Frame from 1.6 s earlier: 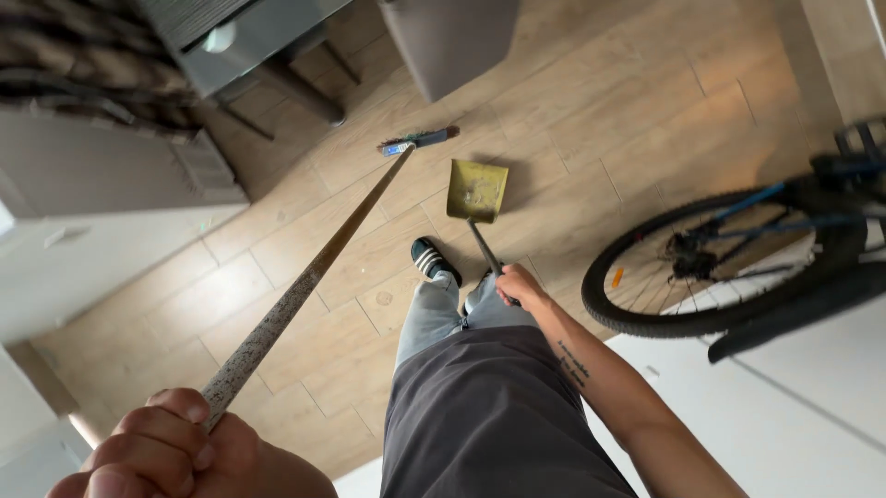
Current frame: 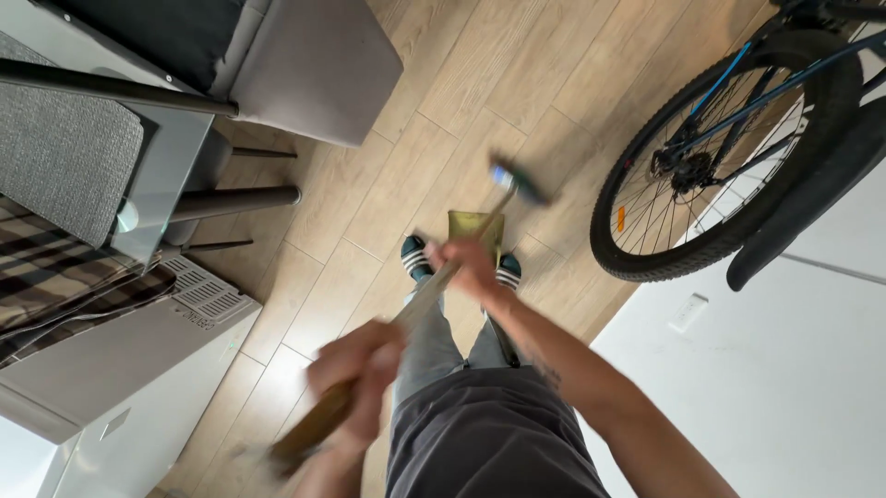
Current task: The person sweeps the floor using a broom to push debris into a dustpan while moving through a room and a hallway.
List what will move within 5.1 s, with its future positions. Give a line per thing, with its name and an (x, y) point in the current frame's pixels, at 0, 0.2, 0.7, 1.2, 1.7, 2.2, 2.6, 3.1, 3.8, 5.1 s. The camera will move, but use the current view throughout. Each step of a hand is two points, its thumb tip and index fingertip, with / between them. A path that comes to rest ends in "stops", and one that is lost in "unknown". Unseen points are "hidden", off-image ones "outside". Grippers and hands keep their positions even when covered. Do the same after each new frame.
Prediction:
wooden-handled broom with blue head: (432, 288) (407, 306) (396, 280) (399, 208) (376, 336) (349, 369) (325, 434) (450, 390) (396, 395) (359, 475)
yellow-green long-handled dustpan: (475, 231) (475, 231) (475, 231) (475, 231) (475, 231) (472, 268) (456, 326) (457, 406) stops
left hand: (391, 346)/(390, 362) (299, 415)/(303, 451) (330, 349)/(336, 373) (399, 282)/(398, 304) (265, 434)/(284, 461) outside outside outside outside outside
right hand: (431, 250)/(452, 265) (404, 274)/(426, 286) (394, 243)/(413, 256) (386, 174)/(405, 187) (378, 303)/(396, 308) (489, 350)/(494, 348) (467, 397)/(470, 401) (450, 318)/(470, 294) (386, 331)/(402, 342) (396, 414)/(396, 393)

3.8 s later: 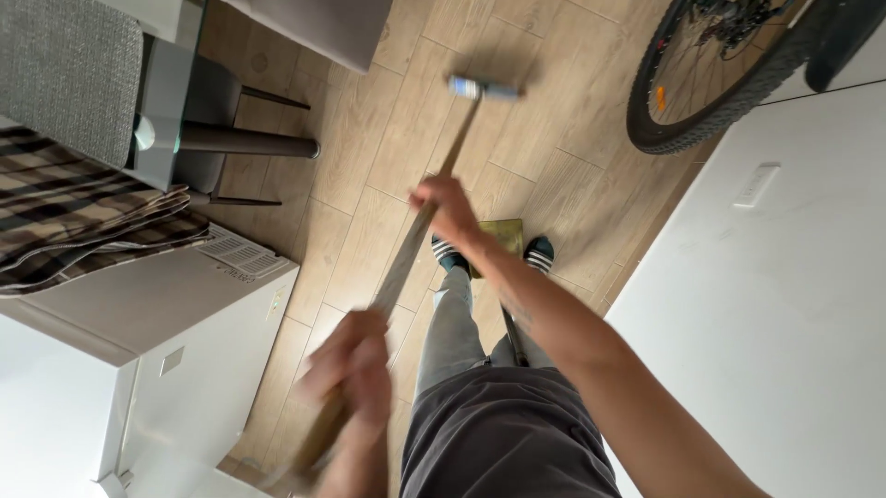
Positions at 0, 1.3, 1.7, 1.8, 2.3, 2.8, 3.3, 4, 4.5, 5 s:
wooden-handled broom with blue head: (421, 225) (394, 329) (371, 368) (367, 368) (344, 440) (473, 415) (399, 460) (429, 485) (452, 487) outside
yellow-green long-handled dustpan: (503, 241) (503, 241) (494, 279) (496, 282) (477, 353) (487, 413) (487, 413) (487, 413) (487, 413) (478, 396)
left hand: (360, 339)/(362, 366) (176, 486)/outside outside outside outside outside outside outside outside outside
right hand: (408, 198)/(426, 208) (433, 302)/(430, 278) (506, 354)/(511, 357) (503, 355)/(508, 355) (470, 425)/(470, 428) (474, 336)/(484, 344) (401, 390)/(402, 395) (430, 405)/(436, 419) (445, 410)/(456, 423) (465, 454)/(463, 464)

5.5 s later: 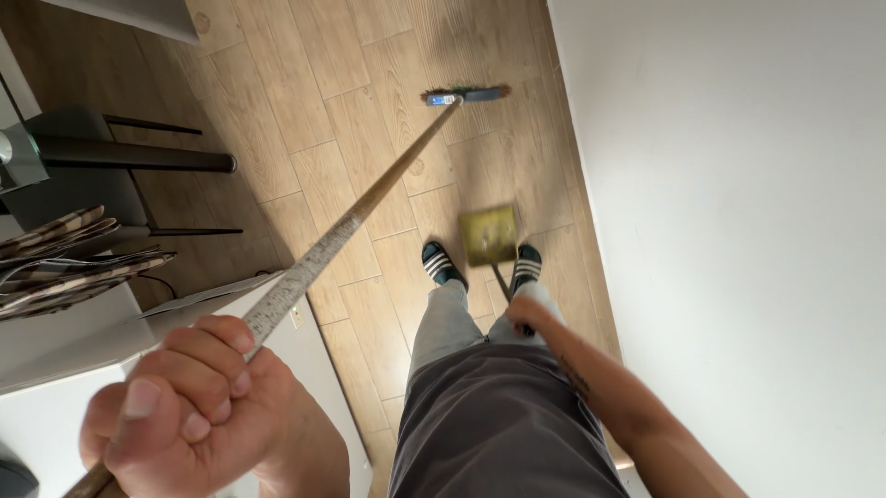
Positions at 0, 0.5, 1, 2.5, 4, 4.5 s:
wooden-handled broom with blue head: (356, 216) (483, 237) (426, 246) (477, 223) outside outside
yellow-green long-handled dustpan: (489, 239) (495, 252) (495, 252) (495, 252) (307, 41) outside
left hand: (138, 389)/(175, 419) (470, 304)/(471, 325) (392, 349)/(397, 371) (486, 297)/(485, 324) outside outside
right hand: (503, 301)/(514, 294) (463, 200)/(480, 211) (406, 221)/(424, 230) (458, 191)/(470, 189) (393, 148)/(396, 145) (324, 39)/(329, 42)

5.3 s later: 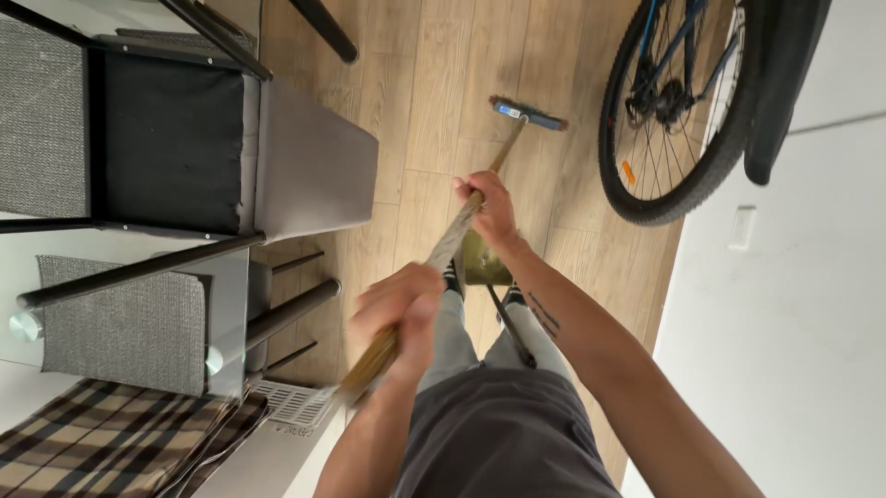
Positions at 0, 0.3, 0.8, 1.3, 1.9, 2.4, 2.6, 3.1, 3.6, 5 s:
wooden-handled broom with blue head: (461, 224) (422, 279) (417, 234) (469, 189) (420, 276) (330, 187) (277, 108) outside outside outside
yellow-green long-handled dustpan: (483, 263) (483, 263) (483, 263) (483, 263) (483, 263) (463, 222) (451, 159) outside outside outside
left hand: (432, 292)/(427, 310) (345, 310)/(341, 328) (386, 284)/(387, 315) (459, 234)/(458, 246) (301, 300)/(313, 321) (126, 297)/(153, 330) (50, 230)/(100, 283) outside outside outside
right hand: (453, 188)/(464, 187) (428, 267)/(436, 270) (411, 213)/(421, 219) (464, 158)/(474, 162) (454, 274)/(458, 244) (486, 299)/(487, 304) (480, 244)/(482, 250) (485, 105)/(488, 109) (492, 35)/(494, 42) outside

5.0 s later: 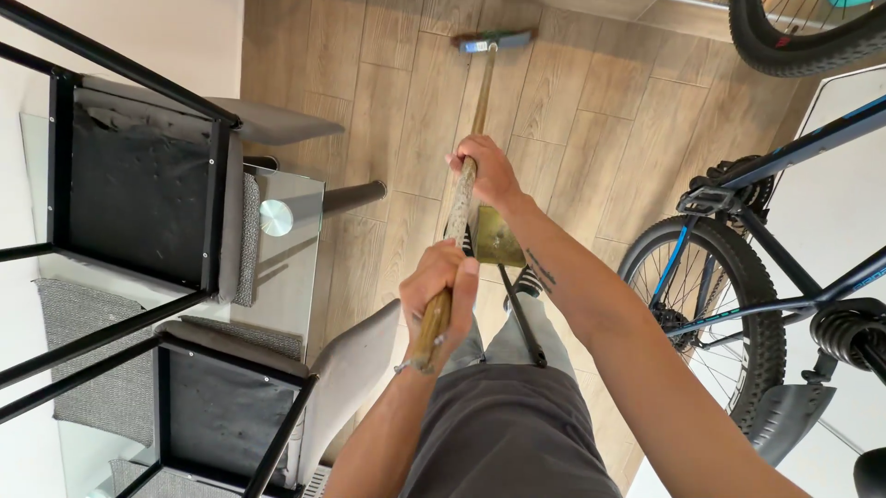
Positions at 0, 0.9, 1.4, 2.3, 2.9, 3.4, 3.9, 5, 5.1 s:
wooden-handled broom with blue head: (464, 191) (378, 290) (363, 326) (113, 93) outside (252, 34) outside (113, 8) (108, 29)
yellow-green long-handled dustpan: (498, 241) (498, 241) (502, 248) (417, 123) (352, 47) (352, 47) (352, 47) (395, 84) (402, 96)
left hand: (470, 258)/(468, 284) (323, 372)/(346, 391) (174, 463)/(185, 485) outside outside (149, 8)/(176, 17) outside outside outside
right hand: (450, 161)/(465, 163) (374, 266)/(390, 268) (516, 336)/(520, 299) (479, 195)/(483, 200) (370, 96)/(361, 33) (278, 52)/(302, 52) (223, 28)/(241, 25) (491, 170)/(497, 179) (496, 186)/(501, 195)

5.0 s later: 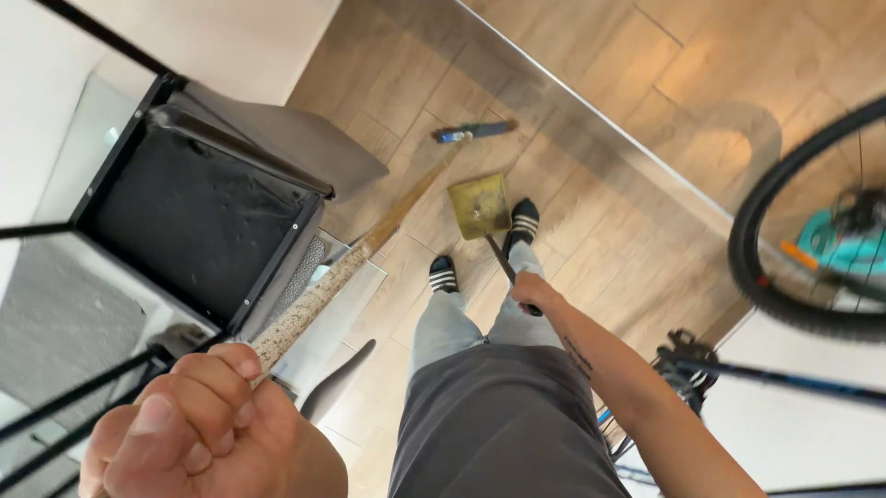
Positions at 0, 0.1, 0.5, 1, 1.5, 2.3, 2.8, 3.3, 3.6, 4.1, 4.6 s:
wooden-handled broom with blue head: (371, 242) (362, 261) (388, 332) (485, 340) (448, 317) (526, 345) (469, 418) (452, 316) (578, 127) outside hidden
yellow-green long-handled dustpan: (480, 210) (483, 224) (490, 310) (580, 405) (580, 405) (580, 405) (523, 335) (592, 286) (798, 147) outside outside
left hand: (148, 411)/(193, 462) (132, 414)/(165, 463) (197, 497)/outside (467, 418)/(472, 417) (435, 425)/(446, 427) (536, 435)/(527, 458) outside outside (81, 397)/(203, 375) unknown
right hand: (518, 292)/(519, 301) (516, 306)/(516, 315) (501, 356)/(507, 362) (470, 288)/(484, 300) (431, 275)/(443, 283) (515, 284)/(519, 293) (503, 378)/(519, 358) (535, 337)/(536, 336) (596, 256)/(596, 250) (708, 47)/(703, 53) outside

